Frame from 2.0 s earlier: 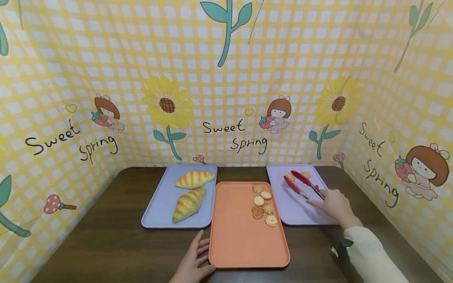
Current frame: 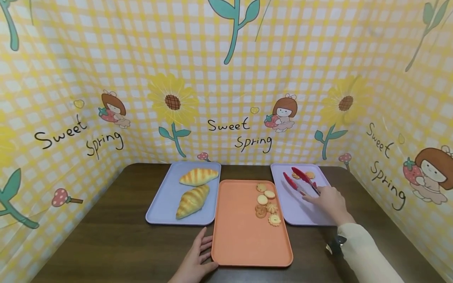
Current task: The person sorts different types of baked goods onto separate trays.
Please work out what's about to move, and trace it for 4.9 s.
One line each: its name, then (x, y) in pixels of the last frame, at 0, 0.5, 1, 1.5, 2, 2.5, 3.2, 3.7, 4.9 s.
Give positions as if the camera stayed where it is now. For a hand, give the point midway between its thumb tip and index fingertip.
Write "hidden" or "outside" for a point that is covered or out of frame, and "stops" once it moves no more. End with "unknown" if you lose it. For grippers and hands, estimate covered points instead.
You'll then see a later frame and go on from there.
red-tipped metal tongs: (304, 184) (295, 204) (296, 219) (296, 219) (297, 223) (293, 229) (293, 231) (291, 225) (294, 200)
pale scalloped round cookie: (275, 219) (275, 219) (275, 219) (275, 219) (273, 222) (271, 226) (270, 226) (268, 218) (273, 189)
right hand: (301, 196) (297, 209) (300, 224) (300, 223) (301, 230) (298, 236) (297, 238) (295, 233) (295, 209)

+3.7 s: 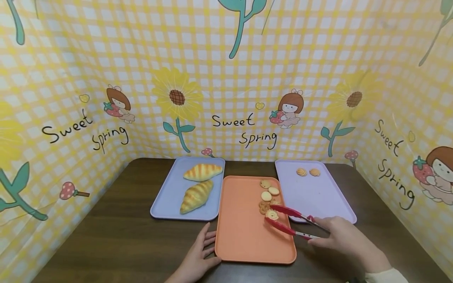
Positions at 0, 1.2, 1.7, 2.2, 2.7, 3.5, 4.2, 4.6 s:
red-tipped metal tongs: (295, 222) (299, 198) (297, 187) (299, 180) (300, 178) (297, 181) (295, 182) (291, 192)
pale scalloped round cookie: (272, 215) (277, 187) (278, 174) (283, 167) (288, 166) (288, 173) stops
right hand: (299, 231) (300, 207) (297, 197) (297, 191) (296, 191) (294, 193) (292, 194) (290, 202)

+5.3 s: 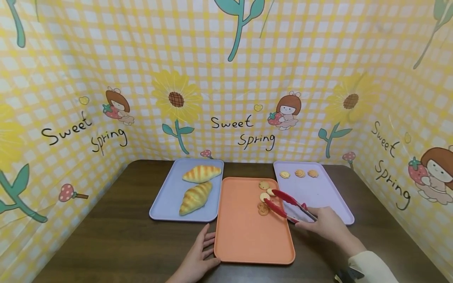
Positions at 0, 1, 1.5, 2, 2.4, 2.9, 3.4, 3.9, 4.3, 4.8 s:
red-tipped metal tongs: (290, 208) (292, 212) (291, 213) (292, 214) (291, 215) (292, 215) (288, 217) (288, 220) stops
golden star-shaped cookie: (275, 205) (275, 205) (275, 205) (275, 205) (274, 209) (275, 209) (273, 211) stops
brown pretzel-shaped cookie: (263, 209) (263, 209) (263, 209) (263, 209) (260, 212) (259, 213) (256, 213) (255, 214) (251, 215) (251, 215)
right hand: (291, 216) (290, 222) (290, 228) (291, 226) (294, 228) (295, 228) (293, 230) (291, 234) (287, 237) (289, 238)

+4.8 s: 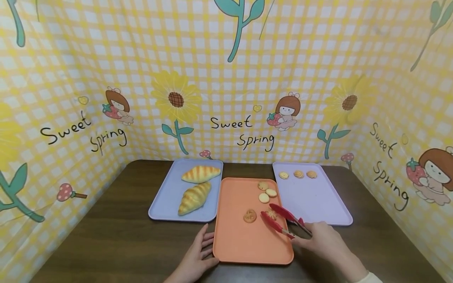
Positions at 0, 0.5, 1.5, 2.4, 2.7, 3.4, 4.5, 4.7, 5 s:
red-tipped metal tongs: (287, 223) (287, 224) (289, 216) (280, 213) (279, 214) (285, 210) (305, 200) (309, 198) (316, 197)
golden star-shaped cookie: (271, 215) (270, 216) (267, 205) (261, 203) (261, 203) (265, 198) (287, 186) (292, 185) (300, 183)
right hand: (287, 239) (289, 239) (289, 227) (283, 226) (282, 227) (288, 224) (305, 210) (309, 209) (316, 206)

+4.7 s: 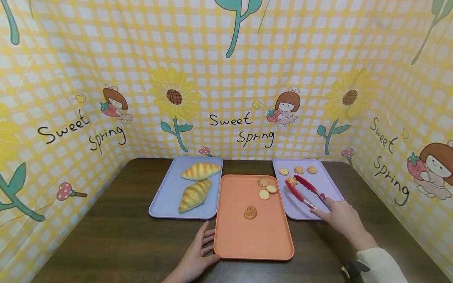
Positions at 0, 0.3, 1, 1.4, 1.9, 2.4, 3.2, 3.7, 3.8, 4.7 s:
red-tipped metal tongs: (309, 195) (317, 194) (332, 191) (335, 194) (330, 192) (311, 195) (281, 218) (275, 221) stops
golden star-shaped cookie: (292, 182) (300, 179) (319, 177) (322, 182) stops
right hand: (309, 206) (316, 202) (331, 199) (332, 204) (329, 200) (311, 205) (284, 224) (278, 226) stops

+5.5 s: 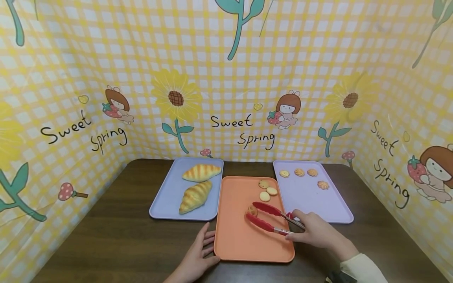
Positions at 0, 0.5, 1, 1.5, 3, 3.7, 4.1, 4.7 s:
red-tipped metal tongs: (276, 221) (277, 218) (281, 211) (290, 203) (316, 192) (320, 197) (317, 195) (293, 204)
brown pretzel-shaped cookie: (252, 211) (253, 208) (257, 201) (268, 190) (302, 177) (307, 186) stops
right hand: (279, 228) (280, 226) (285, 221) (291, 215) (316, 205) (319, 204) (317, 203) (294, 214)

